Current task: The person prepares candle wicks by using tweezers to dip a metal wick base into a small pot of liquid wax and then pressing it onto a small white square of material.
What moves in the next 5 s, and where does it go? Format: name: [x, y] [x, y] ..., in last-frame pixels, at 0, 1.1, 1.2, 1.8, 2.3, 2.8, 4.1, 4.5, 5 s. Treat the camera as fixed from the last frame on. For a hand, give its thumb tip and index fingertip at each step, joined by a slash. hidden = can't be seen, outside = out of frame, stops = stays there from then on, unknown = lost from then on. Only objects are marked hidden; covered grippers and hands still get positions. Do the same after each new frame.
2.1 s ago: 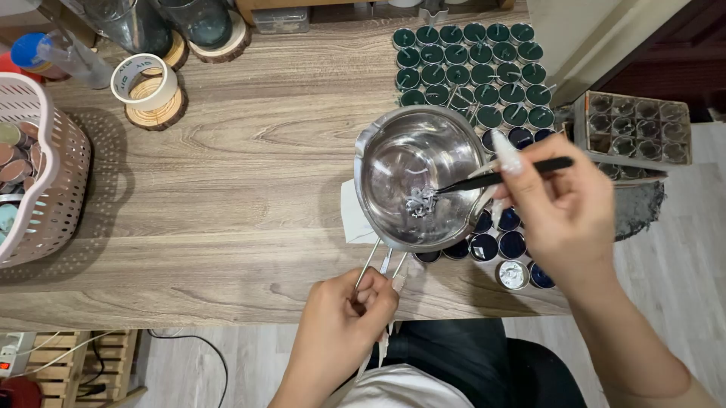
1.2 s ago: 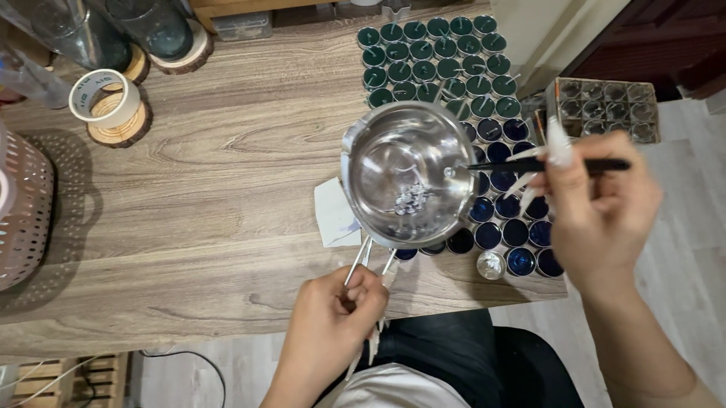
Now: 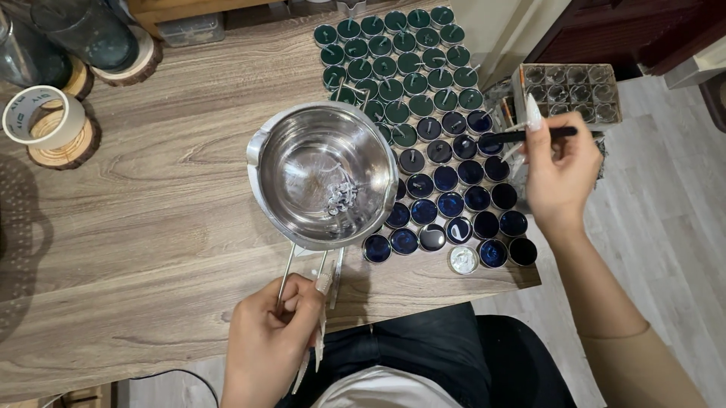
steel melting pot with wire handle: [324, 176] [354, 183] [354, 183] [347, 179] [343, 176] [350, 176] [289, 191] [225, 187] [273, 185]
black tweezers: [529, 135] [401, 208] [409, 206] [560, 127] [551, 140] [580, 138] [484, 165] [495, 175] [490, 173]
candle wick with metal base: hidden hidden [368, 198] [489, 133] [492, 141] stops
candle wick with metal base: hidden hidden hidden hidden hidden hidden [418, 180] [442, 182] [442, 182]
left hand: [318, 291]/[321, 311] [338, 303]/[338, 319] [338, 302]/[337, 320] [333, 291]/[333, 301] [332, 293]/[334, 303] [336, 295]/[340, 301] [291, 307]/[295, 321] [250, 307]/[259, 322] [279, 309]/[284, 324]
right hand: [535, 119]/[533, 137] [398, 220]/[399, 206] [405, 210]/[408, 200] [571, 114]/[579, 122] [554, 130]/[559, 138] [575, 137]/[583, 140] [487, 157]/[492, 159] [494, 167]/[498, 173] [486, 169]/[492, 172]

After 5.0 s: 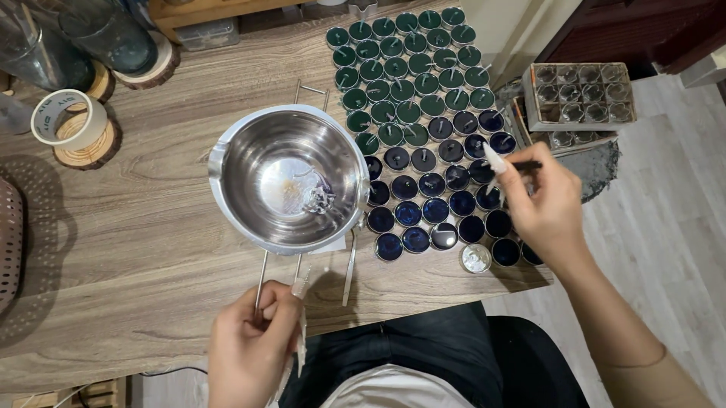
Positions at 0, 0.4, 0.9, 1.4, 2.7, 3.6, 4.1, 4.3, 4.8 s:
steel melting pot with wire handle: [290, 179] [298, 179] [305, 180] [303, 183] [315, 182] [322, 183] [311, 183] stops
black tweezers: [505, 168] [506, 159] [482, 150] [483, 153] [547, 150] [485, 157] [492, 158] [498, 160] [512, 167]
left hand: [295, 299]/[300, 315] [298, 298]/[304, 312] [304, 296]/[309, 316] [304, 297]/[310, 316] [311, 298]/[316, 313] [317, 297]/[319, 317] [307, 298]/[312, 319] [309, 299]/[312, 317] [313, 295]/[314, 320]
right hand: [501, 164]/[507, 167] [504, 151]/[512, 154] [476, 139]/[488, 150] [481, 141]/[489, 151] [555, 143]/[548, 141] [481, 151]/[485, 130] [491, 149]/[492, 127] [500, 152]/[499, 129] [508, 158]/[509, 141]

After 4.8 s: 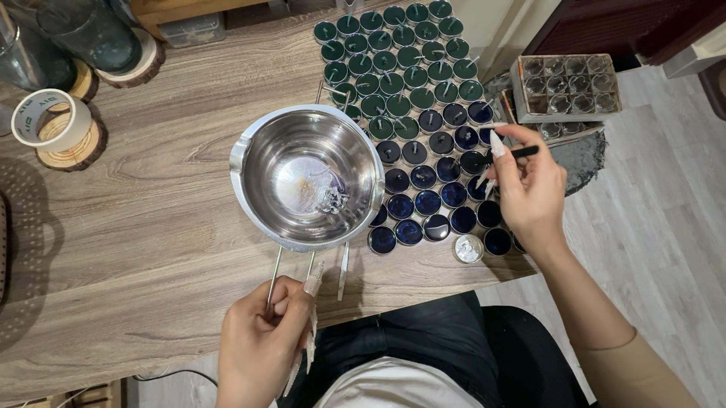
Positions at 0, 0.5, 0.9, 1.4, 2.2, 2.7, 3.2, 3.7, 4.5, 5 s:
steel melting pot with wire handle: [307, 178] [309, 178] [326, 175] [370, 175] [380, 174] [384, 174] [399, 170] [397, 171] stops
black tweezers: [504, 156] [511, 156] [540, 156] [431, 162] [453, 153] [521, 133] [512, 149] [500, 159] [463, 169] [493, 165]
left hand: [308, 290]/[310, 315] [307, 294]/[312, 314] [320, 291]/[322, 309] [353, 296]/[353, 312] [360, 291]/[355, 312] [363, 288]/[364, 306] [372, 286]/[371, 303] [370, 288]/[370, 303] [369, 293]/[368, 309] [368, 290]/[366, 310]
right hand: [499, 148]/[500, 131] [503, 149]/[507, 133] [543, 152]/[538, 143] [419, 166]/[421, 157] [450, 149]/[451, 154] [530, 117]/[534, 125] [507, 140]/[510, 149] [501, 149]/[504, 156] [465, 167]/[465, 166] [494, 164]/[499, 171]

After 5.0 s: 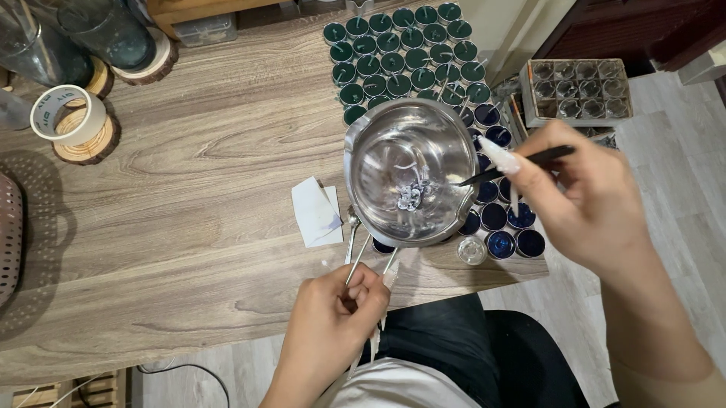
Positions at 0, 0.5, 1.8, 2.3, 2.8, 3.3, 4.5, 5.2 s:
steel melting pot with wire handle: [411, 172] [416, 173] [366, 164] [363, 164] [374, 169] [410, 174] [383, 163] [392, 169]
black tweezers: [514, 167] [479, 174] [545, 153] [551, 145] [581, 137] [450, 172] [575, 149] [494, 182]
left hand: [383, 287]/[380, 307] [389, 287]/[385, 307] [352, 275]/[353, 294] [352, 273]/[351, 295] [356, 283]/[358, 294] [382, 288]/[378, 308] [368, 272]/[366, 291] [372, 282]/[373, 296]
right hand: [515, 165]/[519, 172] [478, 175]/[482, 172] [541, 143]/[547, 155] [552, 139]/[557, 143] [574, 132]/[579, 138] [444, 166]/[453, 168] [579, 136]/[579, 150] [493, 179]/[494, 174]

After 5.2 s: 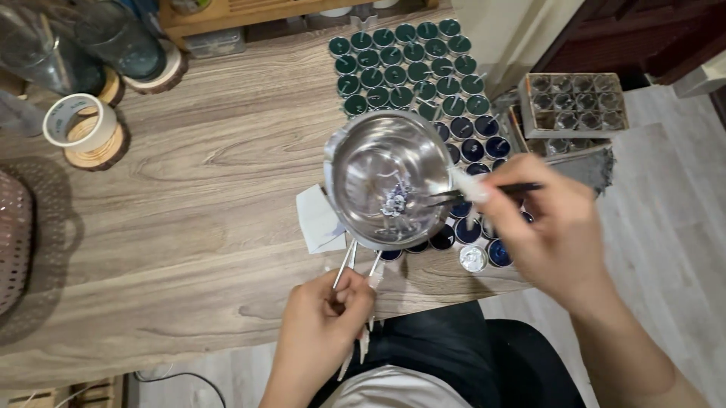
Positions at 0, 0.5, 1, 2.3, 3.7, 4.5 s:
steel melting pot with wire handle: [389, 180] [390, 183] [390, 183] [306, 186] [320, 196] [329, 196]
black tweezers: [485, 194] [419, 198] [417, 193] [477, 176] [367, 213] [418, 175]
left hand: [368, 290]/[369, 304] [367, 292]/[368, 309] [369, 290]/[366, 313] [308, 294]/[312, 310] [318, 306]/[322, 321] [325, 300]/[327, 320]
right hand: [485, 191]/[486, 186] [413, 203]/[415, 197] [413, 191]/[418, 192] [476, 162]/[482, 178] [361, 211]/[365, 207] [416, 166]/[423, 172]

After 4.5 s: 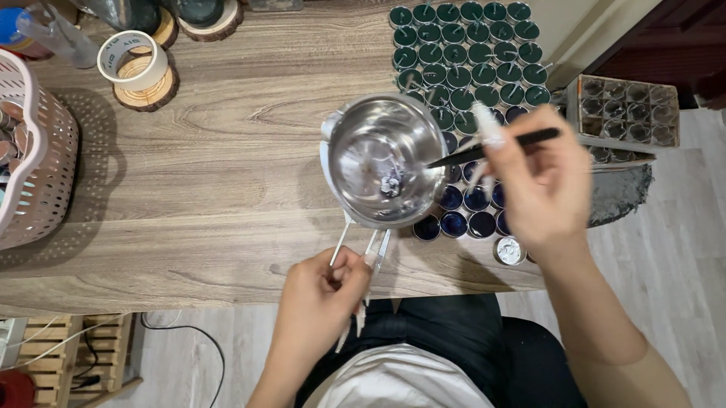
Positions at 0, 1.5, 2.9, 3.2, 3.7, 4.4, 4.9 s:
steel melting pot with wire handle: [385, 161] [364, 160] [377, 163] stops
black tweezers: [493, 148] [492, 188] [582, 169] [547, 192] [541, 191] [572, 187] [572, 193]
left hand: [367, 264]/[366, 283] [346, 269]/[348, 285] [356, 270]/[357, 284] [357, 261]/[355, 280] stops
right hand: [494, 138]/[498, 146] [488, 180]/[495, 178] [592, 153]/[594, 175] [553, 180]/[555, 192] [541, 181]/[544, 191] [575, 174]/[575, 189] [570, 180]/[571, 198]

